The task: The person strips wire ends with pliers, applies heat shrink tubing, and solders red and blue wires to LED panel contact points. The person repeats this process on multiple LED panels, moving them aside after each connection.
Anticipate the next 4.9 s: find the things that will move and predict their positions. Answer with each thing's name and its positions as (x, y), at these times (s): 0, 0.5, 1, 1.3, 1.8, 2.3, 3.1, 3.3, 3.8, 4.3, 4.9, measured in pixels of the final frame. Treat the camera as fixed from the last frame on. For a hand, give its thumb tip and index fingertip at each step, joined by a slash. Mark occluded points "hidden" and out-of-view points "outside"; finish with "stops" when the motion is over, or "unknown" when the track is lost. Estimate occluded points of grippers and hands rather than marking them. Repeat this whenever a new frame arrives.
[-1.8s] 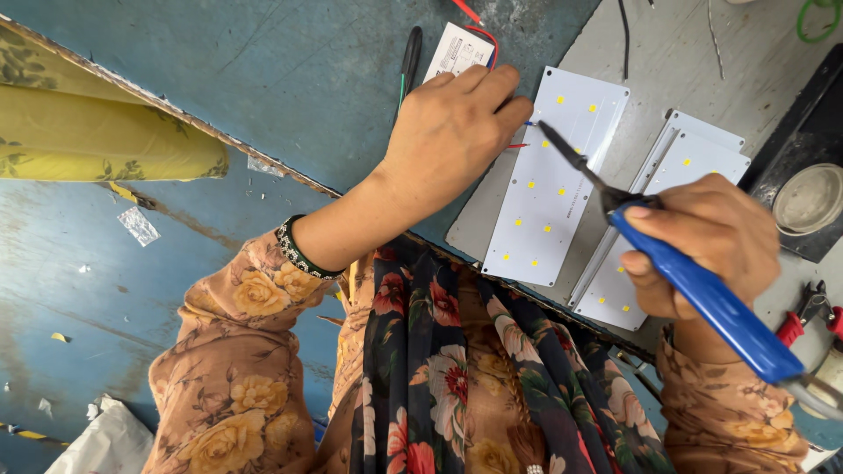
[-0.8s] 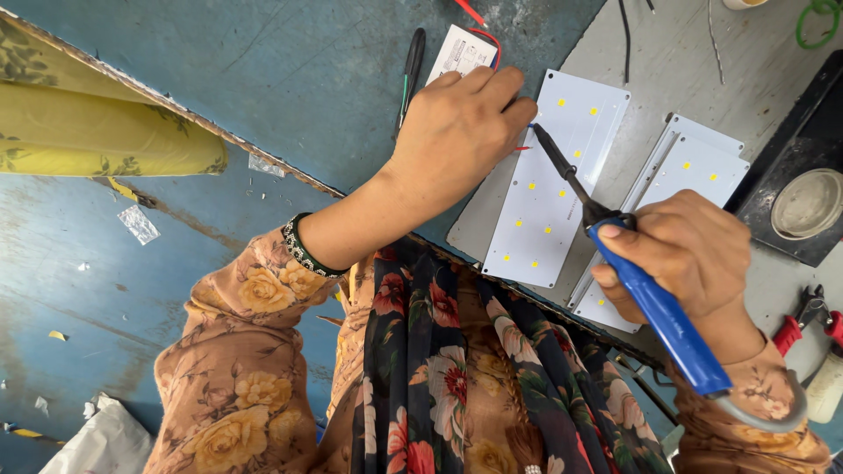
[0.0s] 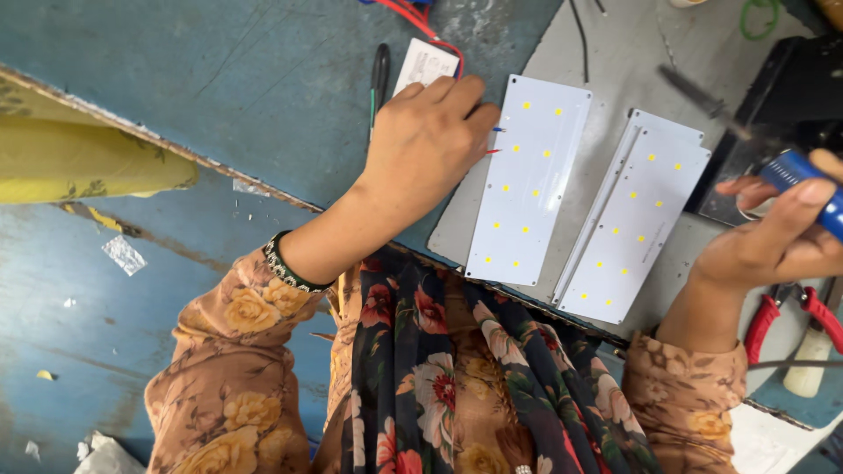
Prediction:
blue soldering iron: (788, 174) (793, 176) (782, 181) (778, 179) (645, 246) (623, 251) (650, 261) (632, 256) (613, 252) (650, 244) (706, 236)
right hand: (811, 190)/(797, 161) (815, 191)/(806, 165) (806, 195)/(812, 174) (809, 193)/(809, 168) (633, 255)/(651, 220) (595, 257)/(624, 227) (620, 259)/(648, 230) (605, 256)/(633, 227) (574, 244)/(597, 217) (613, 238)/(636, 204) (709, 249)/(729, 212)

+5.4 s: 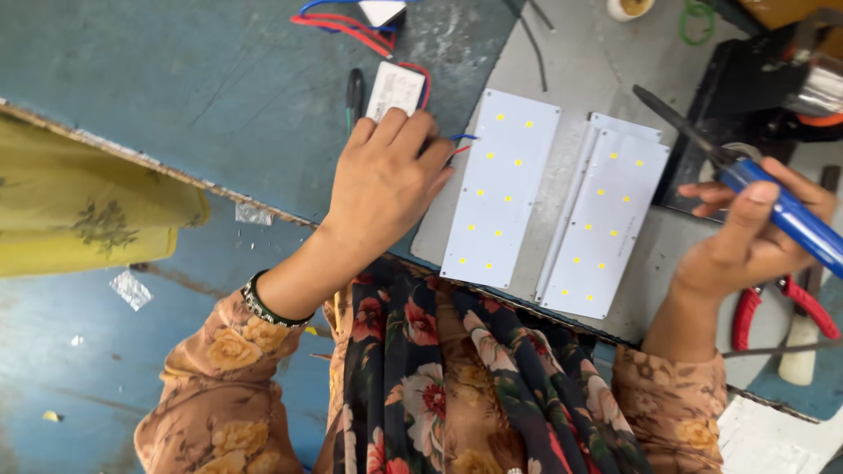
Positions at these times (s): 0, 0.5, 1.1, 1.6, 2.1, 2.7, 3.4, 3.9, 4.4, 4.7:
blue soldering iron: (751, 182) (731, 175) (723, 183) (723, 180) (707, 210) (648, 242) (629, 247) (616, 253) (622, 251) (616, 251)
white LED panel: (501, 190) (498, 189) (501, 191) (505, 212) stops
white LED driver with red and blue wires: (394, 97) (386, 91) (387, 110) (385, 119) (384, 119) (386, 122) (383, 125) stops
left hand: (448, 174)/(444, 152) (471, 115)/(461, 101) (478, 114)/(469, 109) (473, 143)/(463, 135) (476, 150)/(485, 136) (475, 150)/(491, 137) (479, 155)/(493, 139) stops
right hand: (765, 192)/(768, 178) (734, 178)/(737, 164) (727, 189)/(731, 175) (732, 190)/(733, 173) (760, 226)/(733, 204) (644, 256)/(660, 219) (611, 254)/(629, 221) (591, 245)/(610, 224) (595, 247)/(617, 219) (581, 239)/(602, 218)

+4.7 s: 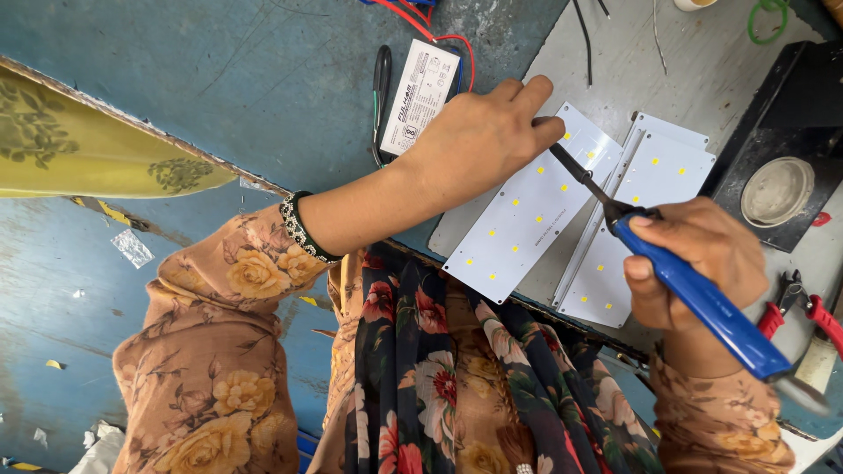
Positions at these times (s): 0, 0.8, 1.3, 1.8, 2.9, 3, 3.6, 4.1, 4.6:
blue soldering iron: (664, 257) (753, 258) (820, 235) outside outside outside outside outside (829, 180)
white LED panel: (532, 203) (532, 203) (518, 210) (378, 125) (289, 24) (289, 24) hidden hidden hidden
white LED driver with red and blue wires: (420, 96) (418, 98) (345, 135) (97, 13) outside outside hidden hidden hidden
white LED panel: (634, 230) (634, 230) (634, 230) (634, 230) (630, 197) (642, 201) (487, 150) (487, 150) (480, 163)
left hand: (520, 139)/(535, 127) (520, 133)/(541, 116) (405, 139)/(397, 70) (192, 47)/outside (570, 286)/(662, 200) (560, 284)/(642, 199) outside outside (466, 90)/(453, 76)
right hand: (626, 239)/(652, 218) (776, 291)/(788, 242) outside/(819, 258) outside/(823, 286) outside outside/(836, 326) outside/(836, 277) outside (842, 170)/(833, 155)

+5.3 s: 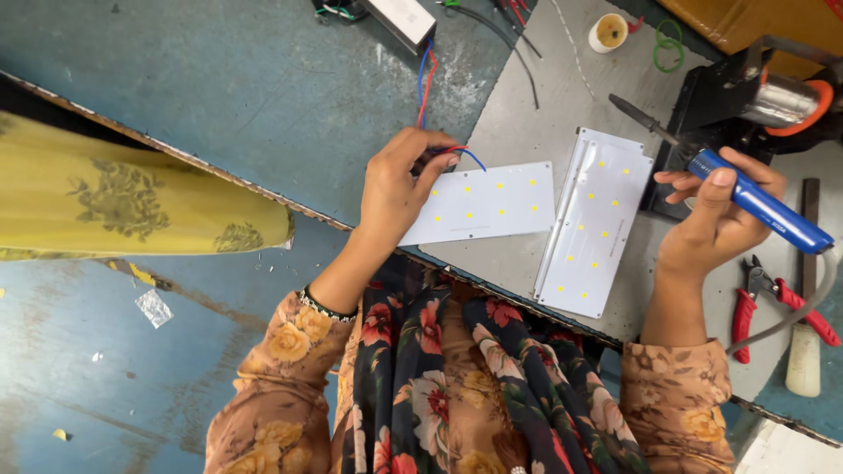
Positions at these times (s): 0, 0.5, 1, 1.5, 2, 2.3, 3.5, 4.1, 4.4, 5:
blue soldering iron: (719, 172) outside outside outside outside outside (769, 256) (698, 199) (693, 175) (686, 170)
white LED panel: (477, 203) (472, 194) (472, 194) (472, 194) (472, 194) (472, 194) (472, 194) (462, 180) (504, 202) (510, 211)
white LED driver with red and blue wires: (399, 17) outside outside outside outside outside (396, 5) stops
left hand: (457, 159)/(449, 142) (551, 62)/(546, 49) outside outside (619, 3)/outside (608, 23)/(615, 17) (440, 194)/(466, 146) (452, 260)/(456, 217) (485, 276)/(494, 235) (414, 134)/(412, 106)
right hand: (723, 172)/(723, 161) outside outside/(834, 298) outside/(837, 292) outside/(832, 297) outside (804, 284)/(797, 252) (710, 203)/(708, 191) (699, 172)/(698, 163) (693, 165)/(689, 159)

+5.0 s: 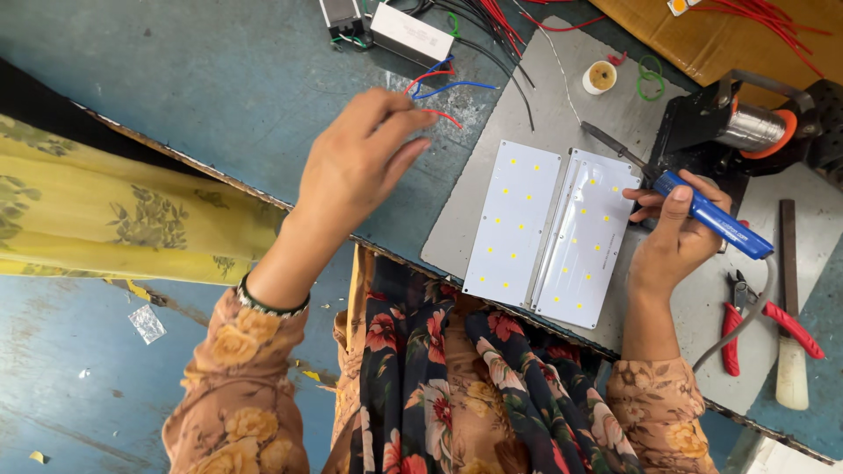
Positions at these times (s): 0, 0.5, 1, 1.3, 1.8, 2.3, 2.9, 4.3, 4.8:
blue soldering iron: (677, 191) (688, 192) (674, 199) (673, 193) (686, 210) (629, 250) (601, 252) (673, 211) (666, 210)
white LED driver with red and blue wires: (411, 37) (409, 36) (415, 37) (412, 38) (412, 51) hidden hidden hidden (431, 80)
left hand: (427, 148)/(427, 122) (477, 166)/(467, 153) (481, 167)/(480, 158) (484, 168)/(481, 159) (489, 171)/(485, 163) (486, 179)/(482, 170) (486, 178)/(483, 168) (481, 183)/(478, 171) (483, 139)/(476, 115)
right hand: (683, 186)/(680, 180) (706, 191)/(690, 183) (681, 197)/(678, 191) (687, 194)/(676, 187) (727, 217)/(682, 211) (630, 262)/(644, 234) (586, 257)/(604, 233) (674, 211)/(685, 206) (664, 208)/(674, 204)

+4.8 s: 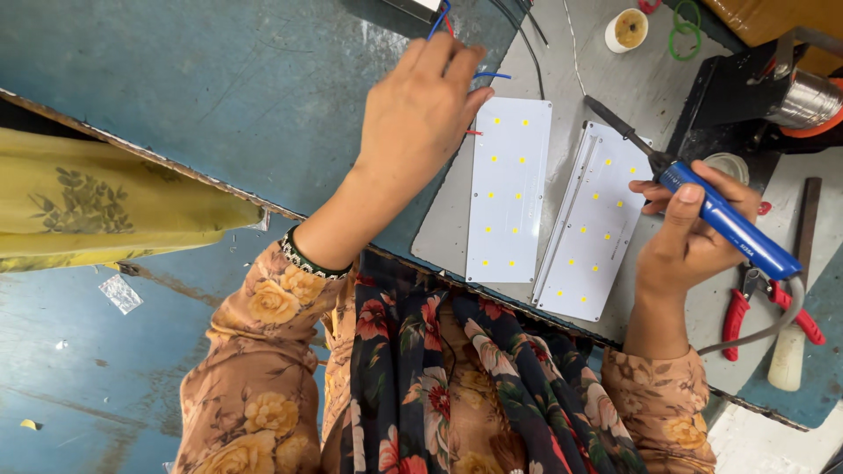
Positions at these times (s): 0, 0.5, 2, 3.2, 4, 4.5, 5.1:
blue soldering iron: (690, 187) (710, 170) (596, 234) (608, 221) (597, 223) (569, 235) (590, 230)
left hand: (484, 93)/(478, 61) (470, 133)/(471, 121) (451, 154)/(456, 143) (457, 155)/(465, 145) stops
right hand: (691, 187)/(699, 179) (730, 180)/(715, 163) (584, 244)/(601, 215) (567, 213)/(587, 196) (554, 218)/(578, 199) (530, 227)/(553, 202) (554, 225)/(575, 200)

